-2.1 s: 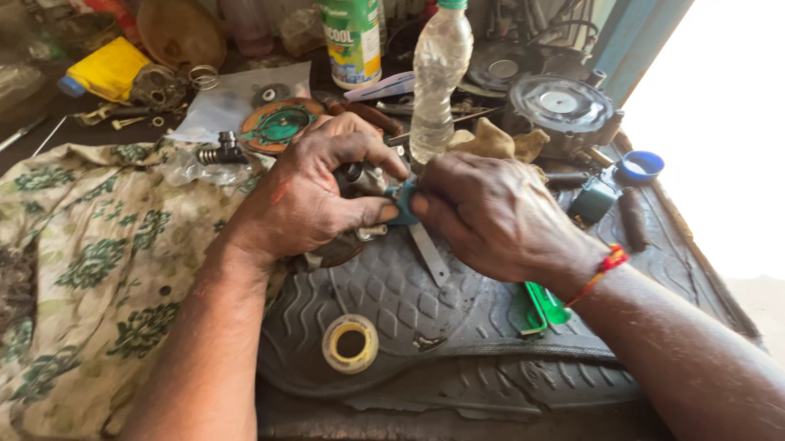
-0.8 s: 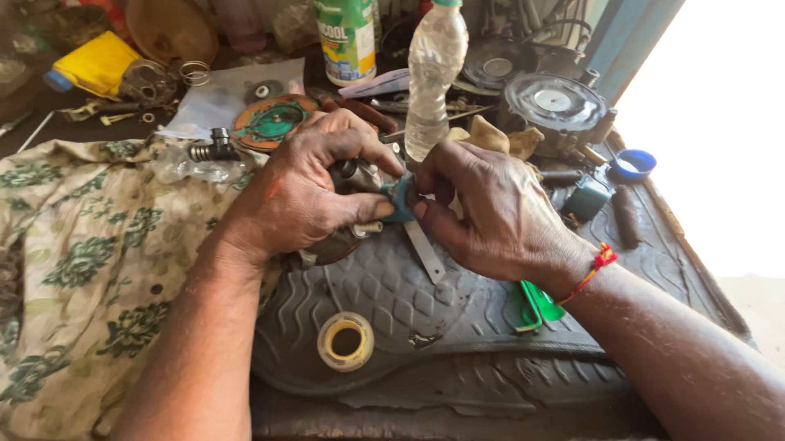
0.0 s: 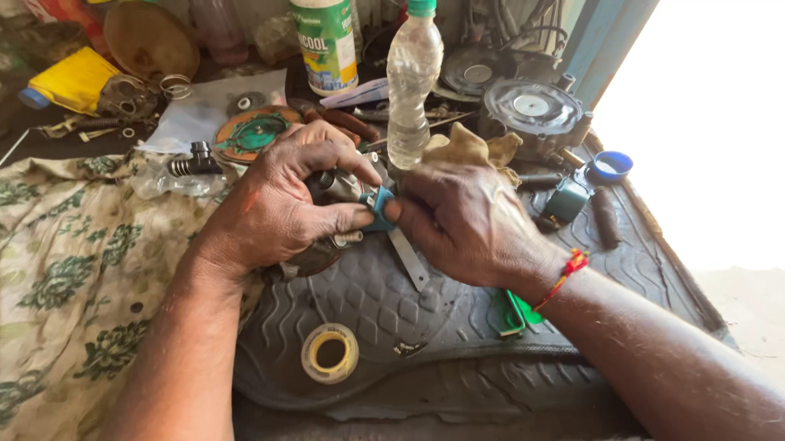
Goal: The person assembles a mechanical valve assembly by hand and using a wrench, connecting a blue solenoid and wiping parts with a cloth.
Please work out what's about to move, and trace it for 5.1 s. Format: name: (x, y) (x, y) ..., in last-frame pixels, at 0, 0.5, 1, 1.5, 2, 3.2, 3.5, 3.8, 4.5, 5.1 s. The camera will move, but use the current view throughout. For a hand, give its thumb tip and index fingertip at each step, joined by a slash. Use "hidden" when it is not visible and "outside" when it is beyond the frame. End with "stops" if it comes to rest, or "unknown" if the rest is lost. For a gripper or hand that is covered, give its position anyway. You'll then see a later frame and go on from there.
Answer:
round metal valve assembly: (321, 220) (332, 214) (329, 219) (331, 220) (333, 217) (323, 220) (320, 216) (315, 214) (281, 204) (261, 224)
blue solenoid coil: (380, 209) (386, 203) (382, 206) (388, 207) (386, 199) (379, 212) (379, 208) (377, 209) (340, 195) (329, 223)
steel open-end wrench: hidden hidden hidden (523, 194) (523, 194) (523, 194) (453, 201) (461, 203) (444, 190) (378, 192)
tan cloth rag: (472, 151) (472, 151) (472, 151) (472, 151) (472, 151) (446, 152) (449, 161) (454, 157) (443, 165) (443, 165)
left hand: (377, 222)/(379, 179) (374, 222)/(377, 182) (375, 219)/(376, 183) (379, 234)/(382, 191) (384, 222)/(387, 172) (376, 203)/(377, 180) (374, 219)/(374, 186) (375, 205)/(376, 182) (311, 158)/(326, 154) (309, 172)/(322, 166)
right hand: (395, 206)/(416, 205) (402, 220)/(422, 205) (397, 208)/(423, 212) (393, 214)/(410, 213) (401, 215)/(416, 206) (473, 162)/(478, 143) (478, 205)/(465, 193) (479, 207)/(473, 200) (464, 197)/(447, 201) (376, 199)/(389, 185)

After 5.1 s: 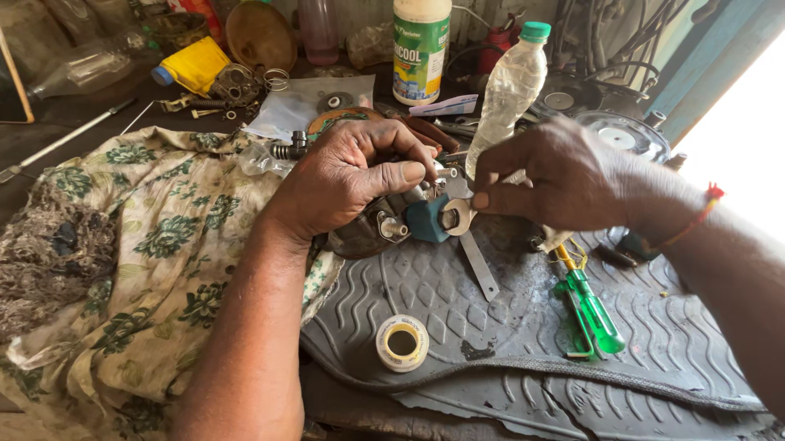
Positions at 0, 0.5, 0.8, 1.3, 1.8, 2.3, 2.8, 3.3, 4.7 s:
round metal valve assembly: (368, 211) (372, 188) (384, 192) (398, 192) (401, 199) (396, 204) (398, 207) (393, 197) (387, 184)
blue solenoid coil: (428, 219) (418, 168) (429, 165) (456, 207) (459, 205) (448, 210) (445, 215) (440, 182) (443, 166)
steel open-end wrench: (497, 196) (473, 202) (450, 218) (470, 123) (480, 139) (492, 164) (514, 170) (498, 207) (519, 209)
left hand: (420, 171)/(431, 168) (390, 120)/(409, 119) (411, 126)/(427, 123) (457, 204)/(447, 174) (462, 228)/(460, 185) (451, 194)/(457, 175) (437, 177)/(441, 169) (423, 146)/(424, 143) (434, 172)/(432, 140)
right hand: (471, 205)/(480, 195) (472, 242)/(462, 185) (440, 329)/(409, 311) (419, 27)/(430, 44) (462, 50)/(466, 67) (488, 107)/(487, 90) (463, 226)/(492, 201) (466, 184)/(472, 224) (491, 170)/(471, 188)

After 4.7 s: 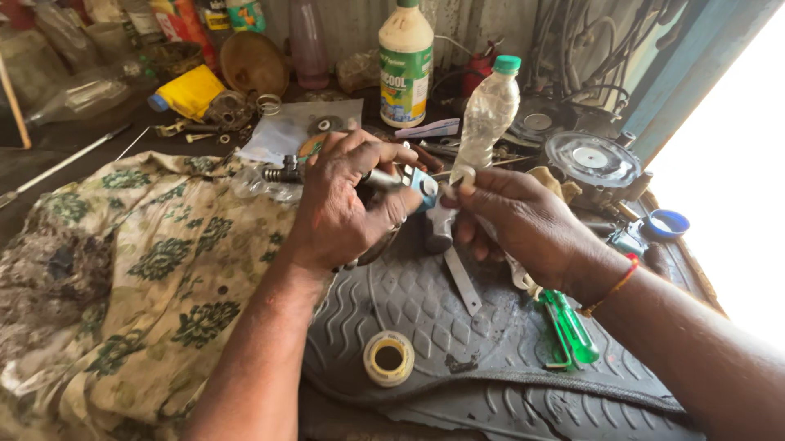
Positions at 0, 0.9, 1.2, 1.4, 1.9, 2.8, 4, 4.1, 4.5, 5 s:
round metal valve assembly: (368, 208) (356, 220) (365, 222) (377, 217) (366, 204) (341, 221) (335, 225) (337, 220) stops
blue solenoid coil: (421, 190) (406, 198) (413, 205) (416, 213) (400, 190) (383, 194) (374, 186) (377, 190) (381, 188) (387, 191)
steel open-end wrench: (491, 230) (451, 189) (451, 190) (451, 191) (451, 193) (449, 191) (423, 190) (434, 187) (456, 220) (446, 220)
left hand: (412, 196)/(409, 166) (410, 223)/(399, 184) (420, 227)/(409, 181) (428, 242)/(416, 185) (407, 208)/(390, 161) (359, 172)/(368, 153) (331, 161)/(343, 157) (334, 166)/(343, 153) (336, 166)/(343, 157) (359, 186)/(344, 156)
right hand: (467, 192)/(450, 209) (412, 197)/(421, 189) (434, 209)/(442, 206) (426, 202)/(431, 198) (419, 177)/(431, 181) (446, 195)/(428, 171) (406, 190)/(384, 155) (425, 187)/(424, 168) (432, 197)/(431, 202) (420, 188)/(419, 199)

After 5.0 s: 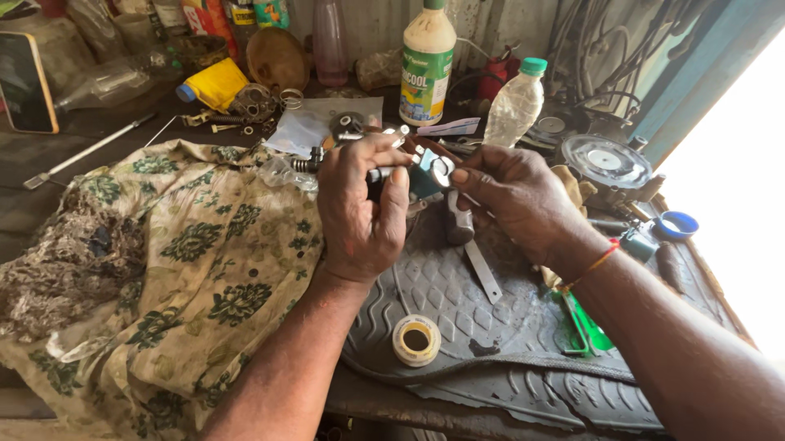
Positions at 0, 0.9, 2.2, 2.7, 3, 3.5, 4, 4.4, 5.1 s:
round metal valve assembly: (386, 202) (378, 202) (403, 204) (408, 211) (406, 212) (404, 217) (344, 194) (296, 201) (328, 204)
blue solenoid coil: (429, 175) (429, 182) (449, 196) (457, 201) (457, 204) (455, 205) (373, 141) (347, 168) (390, 195)
steel open-end wrench: (481, 206) (475, 205) (516, 256) (516, 256) (516, 256) (516, 256) (516, 256) (536, 254) (504, 239)
left hand: (404, 169)/(391, 140) (419, 161)/(397, 136) (456, 177)/(446, 149) (458, 172)/(449, 149) (463, 178)/(452, 155) (452, 174)/(443, 153) (331, 112)/(347, 120) (334, 138)/(312, 134) (412, 181)/(371, 153)
right hand: (454, 176)/(451, 186) (456, 192)/(449, 183) (466, 213)/(473, 176) (460, 225)/(457, 178) (467, 230)/(463, 186) (461, 226)/(454, 183) (538, 215)/(544, 198) (513, 283)/(510, 261) (492, 254)/(496, 244)

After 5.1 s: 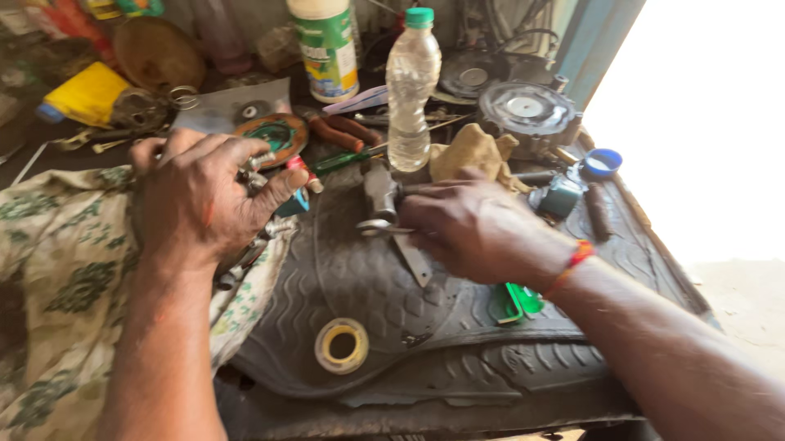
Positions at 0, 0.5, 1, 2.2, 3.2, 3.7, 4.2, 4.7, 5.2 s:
round metal valve assembly: (233, 220) (249, 213) (231, 208) stops
blue solenoid coil: (292, 200) (304, 214) hidden hidden (317, 206) stops
tan cloth rag: (476, 157) (476, 157) (496, 119) (417, 190) (383, 176) stops
dark blue solenoid coil: (559, 197) (559, 197) (559, 197) (559, 197) (559, 197) (551, 166) (521, 179) (479, 122) (524, 126)
small metal bolt: hidden hidden hidden (485, 211) (644, 58) (619, 72) (577, 94) (532, 182) (529, 199)
left hand: (309, 179)/(261, 155) (323, 199)/(278, 161) (407, 144)/(374, 100) (418, 157)/(407, 126) (573, 168)/(549, 162) (549, 166)/(533, 149) (519, 192)/(507, 165) (470, 112)/(471, 118) (507, 121)/(497, 116)
right hand: (416, 242)/(419, 229) (523, 148)/(529, 143) (516, 108)/(521, 81) (492, 220)/(484, 207) (650, 62)/(639, 58) (624, 78)/(611, 69) (586, 104)/(571, 96) (530, 191)/(522, 177) (543, 127)/(533, 105)

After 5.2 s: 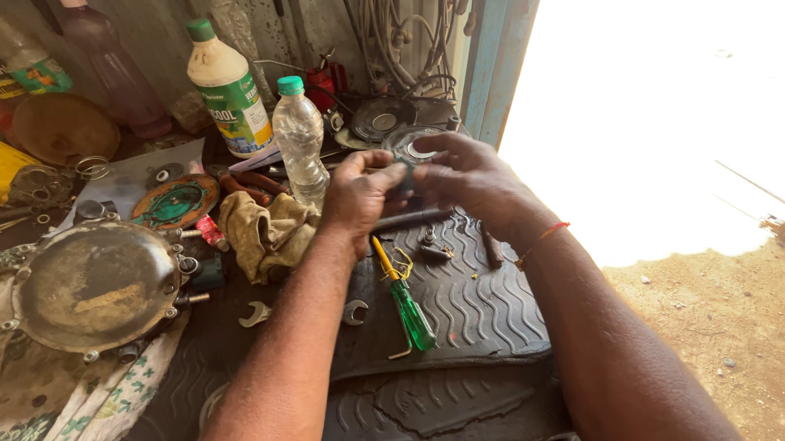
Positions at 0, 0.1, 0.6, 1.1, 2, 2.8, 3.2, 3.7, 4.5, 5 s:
dark blue solenoid coil: (402, 174) (424, 164) (510, 130) (493, 145) (462, 152) (454, 157) (457, 156) (453, 153) (439, 150) (443, 151)
valve assembly with shiny disc cover: (417, 147) (417, 147) (434, 143) (437, 125) (426, 121) (427, 121) (427, 118) (427, 115) (410, 112) (414, 113)
small metal bolt: (428, 239) (428, 239) (428, 239) (428, 239) (428, 239) (428, 239) (428, 239) (428, 239) (428, 239) (454, 205)
left hand: (398, 166)/(393, 161) (412, 159)/(410, 158) (488, 167)/(436, 112) (454, 120)/(417, 107) (448, 118)/(417, 114) (439, 117)/(412, 115) (439, 120)/(412, 114) (444, 114)/(417, 108) (422, 115)/(385, 104) (427, 115)/(389, 107)
right hand: (421, 173)/(418, 150) (417, 180)/(412, 153) (525, 118)/(520, 112) (488, 135)/(491, 122) (456, 161)/(469, 138) (439, 171)/(456, 157) (446, 168)/(475, 187) (446, 153)/(475, 168) (450, 223)/(449, 217) (460, 195)/(460, 188)

